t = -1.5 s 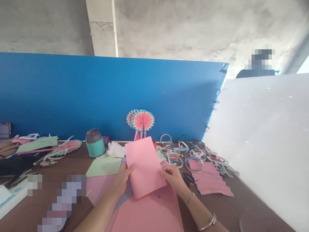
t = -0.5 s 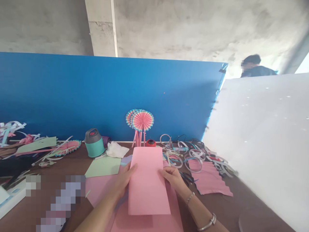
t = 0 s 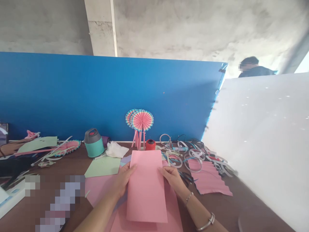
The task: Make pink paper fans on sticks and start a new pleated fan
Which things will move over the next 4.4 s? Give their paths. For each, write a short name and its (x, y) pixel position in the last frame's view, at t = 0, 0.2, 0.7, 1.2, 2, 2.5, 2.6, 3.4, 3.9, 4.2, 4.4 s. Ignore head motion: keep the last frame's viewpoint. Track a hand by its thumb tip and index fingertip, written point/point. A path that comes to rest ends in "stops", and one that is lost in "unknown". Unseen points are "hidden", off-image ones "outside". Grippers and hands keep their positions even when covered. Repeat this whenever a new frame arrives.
pink paper sheet: (147, 184) (147, 184) (148, 184) (147, 184) (151, 184) (151, 188) (151, 188) (157, 173) stops
left hand: (139, 165)/(141, 163) (138, 164)/(141, 161) (138, 164)/(141, 160) (138, 164)/(141, 162) (137, 163)/(140, 165) (134, 160)/(136, 166) (134, 160)/(136, 164) (136, 163)/(135, 162) (137, 161)/(139, 157) (145, 169)/(146, 171) (144, 168)/(145, 171)
right hand: (160, 168)/(167, 177) (161, 168)/(169, 178) (161, 167)/(170, 178) (161, 167)/(170, 178) (163, 165)/(169, 175) (161, 167)/(169, 176) (161, 168)/(170, 177) (169, 161)/(169, 171) stops

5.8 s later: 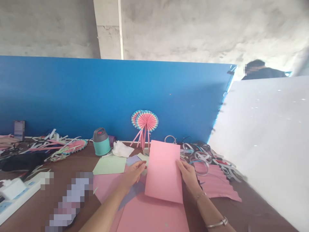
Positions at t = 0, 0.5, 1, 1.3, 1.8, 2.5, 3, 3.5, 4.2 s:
pink paper sheet: (164, 171) (160, 179) (159, 178) (161, 176) (159, 171) (158, 170) (160, 163) (161, 160) (160, 160)
left hand: (145, 163)/(147, 163) (146, 164)/(140, 173) (145, 163)/(138, 173) (147, 165)/(140, 176) (147, 167)/(139, 175) (146, 165)/(137, 174) (149, 167)/(141, 177) (150, 169)/(144, 180) (147, 166)/(146, 167)
right hand: (178, 161)/(175, 167) (170, 167)/(170, 173) (169, 166)/(172, 174) (171, 166)/(171, 170) (171, 166)/(173, 173) (170, 166)/(171, 172) (170, 166)/(173, 173) (172, 164)/(172, 169) (172, 165)/(172, 170)

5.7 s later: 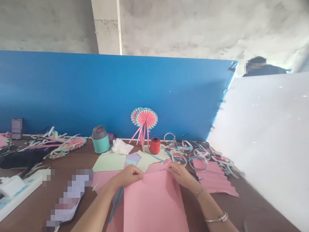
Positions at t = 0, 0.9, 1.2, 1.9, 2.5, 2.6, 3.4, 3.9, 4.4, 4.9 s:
pink paper sheet: (154, 200) (157, 194) (166, 167) (163, 171) (154, 153) (159, 148) (158, 182) (156, 183) (154, 178) (156, 179)
left hand: (143, 178)/(134, 177) (146, 177)/(135, 179) (131, 155)/(133, 162) (146, 164)/(139, 153) (134, 154)/(127, 148) (138, 156)/(134, 150) (140, 176)/(149, 167) (141, 168)/(145, 159) (141, 164)/(148, 167) (141, 169)/(148, 166)
right hand: (169, 169)/(169, 174) (166, 169)/(166, 173) (182, 156)/(181, 156) (178, 157)/(175, 156) (172, 161)/(173, 163) (171, 162)/(173, 163) (159, 173)/(151, 164) (163, 168)/(156, 165) (165, 168)/(159, 164) (159, 191)/(149, 185)

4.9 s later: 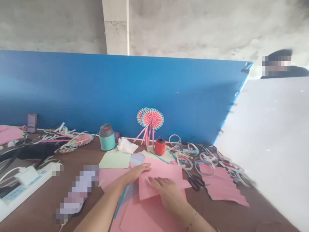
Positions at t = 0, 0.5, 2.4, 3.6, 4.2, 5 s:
pink paper sheet: (160, 180) (162, 186) (157, 191) (157, 194) (157, 196) (159, 198)
thin white tape roll: (185, 162) (185, 162) (185, 162) (184, 162) (189, 156) (162, 167)
left hand: (145, 169)/(152, 167) (142, 180)/(152, 179) (150, 176)/(148, 165) (142, 170)/(144, 163) (140, 172)/(145, 165) (149, 171)/(152, 168)
right hand: (163, 193)/(153, 186) (173, 210)/(157, 201) unknown

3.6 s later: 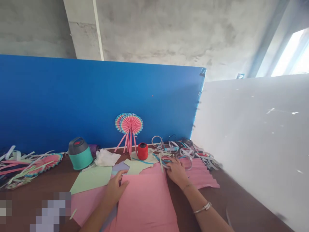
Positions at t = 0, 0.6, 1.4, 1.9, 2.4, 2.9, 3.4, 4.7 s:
thin white tape roll: (167, 161) (169, 154) (144, 173) (153, 167) (158, 161) stops
left hand: (126, 181)/(128, 172) (124, 184)/(129, 174) (133, 180)/(136, 176) (125, 174)/(126, 177) (117, 170)/(117, 172) (117, 170)/(117, 172) (118, 170)/(118, 172) (117, 174)/(119, 177)
right hand: (170, 167)/(166, 166) (166, 160)/(163, 159) (145, 184)/(141, 186) (150, 174)/(153, 179) (159, 166)/(155, 168) (161, 167)/(155, 167) (161, 166)/(156, 167) (163, 161)/(159, 161)

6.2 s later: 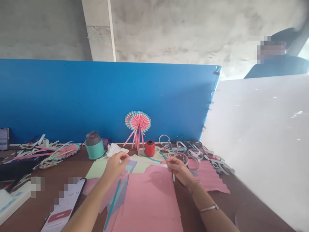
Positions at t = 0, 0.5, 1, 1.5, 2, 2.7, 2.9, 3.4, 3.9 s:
white tape strip: (149, 163) (149, 175) stops
left hand: (128, 158)/(129, 161) (128, 173)/(129, 176) (128, 173)/(130, 177) (127, 175)/(129, 179) stops
right hand: (168, 166)/(167, 163) (169, 174)/(166, 169) (170, 176)/(166, 170) (170, 176)/(167, 171) (169, 177)/(166, 171) (170, 177)/(165, 171) (170, 176)/(166, 170) (171, 177)/(166, 170) (171, 177)/(167, 167)

